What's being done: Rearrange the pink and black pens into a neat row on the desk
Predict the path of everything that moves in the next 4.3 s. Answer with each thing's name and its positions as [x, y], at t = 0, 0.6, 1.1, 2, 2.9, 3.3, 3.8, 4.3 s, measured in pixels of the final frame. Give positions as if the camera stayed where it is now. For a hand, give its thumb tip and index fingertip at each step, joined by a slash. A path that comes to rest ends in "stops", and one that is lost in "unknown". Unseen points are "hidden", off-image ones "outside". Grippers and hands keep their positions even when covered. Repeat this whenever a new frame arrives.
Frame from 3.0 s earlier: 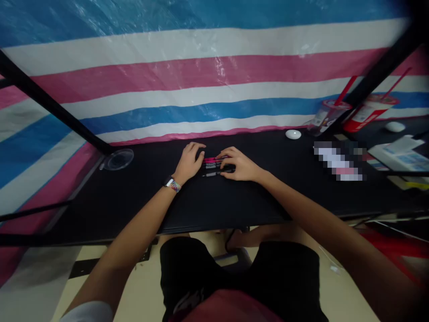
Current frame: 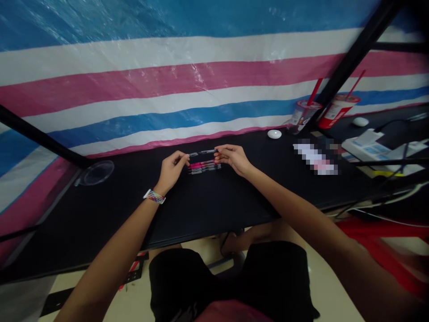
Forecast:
left hand: [189, 156]/[189, 162] [184, 154]/[184, 149] [183, 153]/[181, 149] [185, 154]/[183, 151] [194, 163]/[188, 146] [190, 157]/[191, 150] [194, 161]/[193, 159] [193, 161]/[192, 158]
right hand: [216, 149]/[215, 150] [222, 148]/[219, 147] [225, 145]/[223, 145] [222, 147]/[221, 146] [217, 153]/[214, 152] stops

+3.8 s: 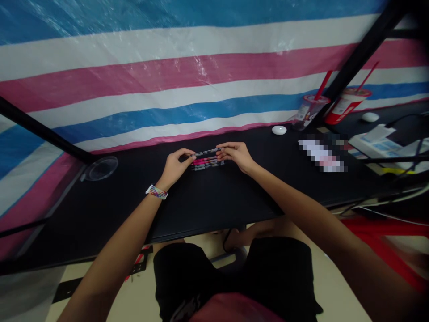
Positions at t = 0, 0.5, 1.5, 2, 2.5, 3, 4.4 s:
black pen: [206, 152] [206, 151] [209, 146] [210, 146] [208, 146] [205, 153] [201, 159]
left hand: [196, 157]/[195, 155] [196, 157]/[195, 154] [196, 155]/[194, 152] [195, 155]/[194, 151] [194, 154]/[193, 150] [192, 155]/[194, 153] [181, 145]/[190, 145]
right hand: [219, 149]/[217, 148] [222, 149]/[217, 147] [224, 143]/[217, 140] [223, 142]/[216, 140] [222, 140]/[215, 142] [220, 152]/[214, 151] [223, 146]/[217, 141]

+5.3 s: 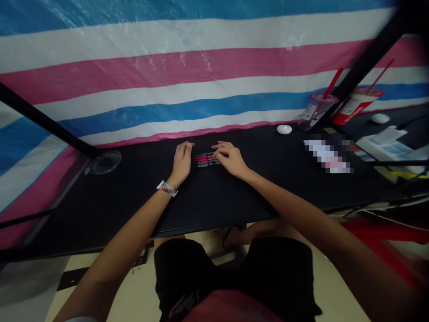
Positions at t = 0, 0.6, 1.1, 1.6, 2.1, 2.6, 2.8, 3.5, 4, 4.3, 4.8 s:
black pen: [209, 165] [208, 168] [209, 161] [210, 147] [209, 148] [211, 149] [210, 150] [211, 149] [211, 151] [210, 151] [209, 148]
left hand: [190, 143]/[195, 146] [188, 143]/[196, 148] [198, 147]/[202, 148] [200, 149]/[201, 148] [198, 148]/[199, 153] [203, 154]/[205, 150] [201, 155]/[205, 151] [202, 156]/[206, 149] [200, 156]/[206, 151] [201, 155]/[204, 158] [197, 149]/[199, 152]
right hand: [216, 154]/[213, 159] [212, 167]/[211, 167] [214, 163]/[211, 164] [221, 144]/[219, 145] [220, 147]/[220, 145] [220, 147]/[221, 146] [220, 148]/[220, 147] [220, 146]/[219, 145] [218, 150]/[219, 147] [218, 150]/[219, 147] [221, 146]/[221, 143]

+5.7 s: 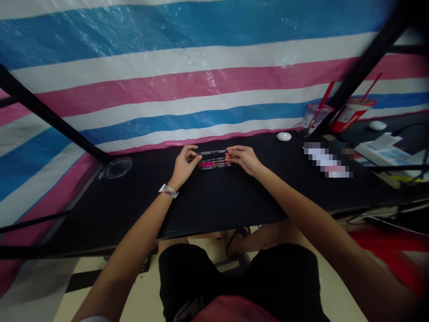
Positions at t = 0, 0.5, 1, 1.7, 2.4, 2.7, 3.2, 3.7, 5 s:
left hand: [201, 155]/[198, 151] [200, 154]/[198, 152] [200, 154]/[198, 153] [195, 151]/[196, 148] [193, 150]/[193, 147] [193, 150]/[192, 147] [194, 151]/[194, 147] [200, 153]/[200, 157] [204, 157]/[205, 156]
right hand: [226, 150]/[227, 150] [227, 150]/[227, 149] [227, 150]/[228, 149] [233, 149]/[231, 147] [236, 146]/[235, 145] [237, 146]/[236, 144] [237, 146]/[236, 144] [228, 151]/[228, 149] [227, 152]/[227, 151]

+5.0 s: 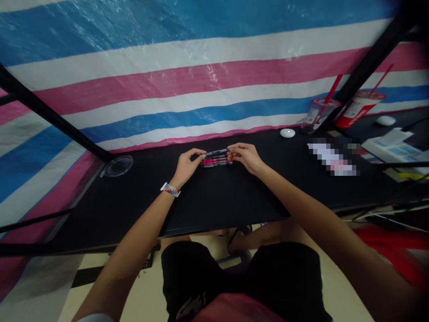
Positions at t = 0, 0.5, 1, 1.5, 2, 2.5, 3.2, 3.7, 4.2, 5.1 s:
left hand: [205, 155]/[206, 154] [205, 155]/[206, 152] [205, 154]/[206, 150] [205, 154]/[205, 150] [208, 155]/[208, 151] [209, 156]/[209, 152] [207, 154]/[208, 152] [204, 153]/[204, 151] [202, 154]/[204, 152] [199, 149]/[201, 144]
right hand: [228, 149]/[228, 149] [229, 149]/[229, 149] [235, 146]/[225, 143] [234, 142]/[224, 142] [236, 137]/[225, 141] [235, 134]/[226, 141] [236, 137]/[228, 139] [228, 144]/[228, 142] [230, 151]/[226, 150] [233, 144]/[228, 143]

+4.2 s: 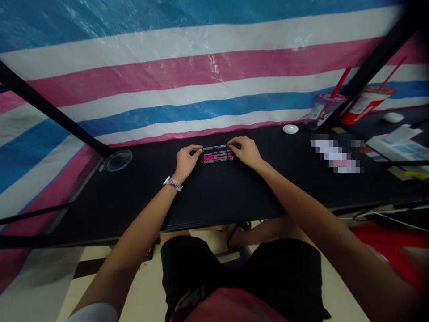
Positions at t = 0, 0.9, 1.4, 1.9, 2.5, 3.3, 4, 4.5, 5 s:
black pen: [218, 160] [218, 160] [218, 162] [217, 165] [212, 166] [215, 168] [216, 152] [216, 145] [213, 145]
left hand: [201, 149]/[204, 147] [199, 144]/[201, 139] [199, 139]/[204, 134] [198, 143]/[206, 141] [200, 144]/[202, 144] [208, 149]/[211, 150] [213, 153]/[214, 154] [205, 147]/[206, 149] [207, 148]/[205, 145]
right hand: [230, 146]/[227, 146] [234, 139]/[229, 138] [228, 139]/[222, 136] [230, 144]/[222, 143] [218, 162]/[214, 166] [217, 172]/[214, 173] [221, 153]/[219, 151] [226, 144]/[225, 143] [227, 143]/[226, 142]

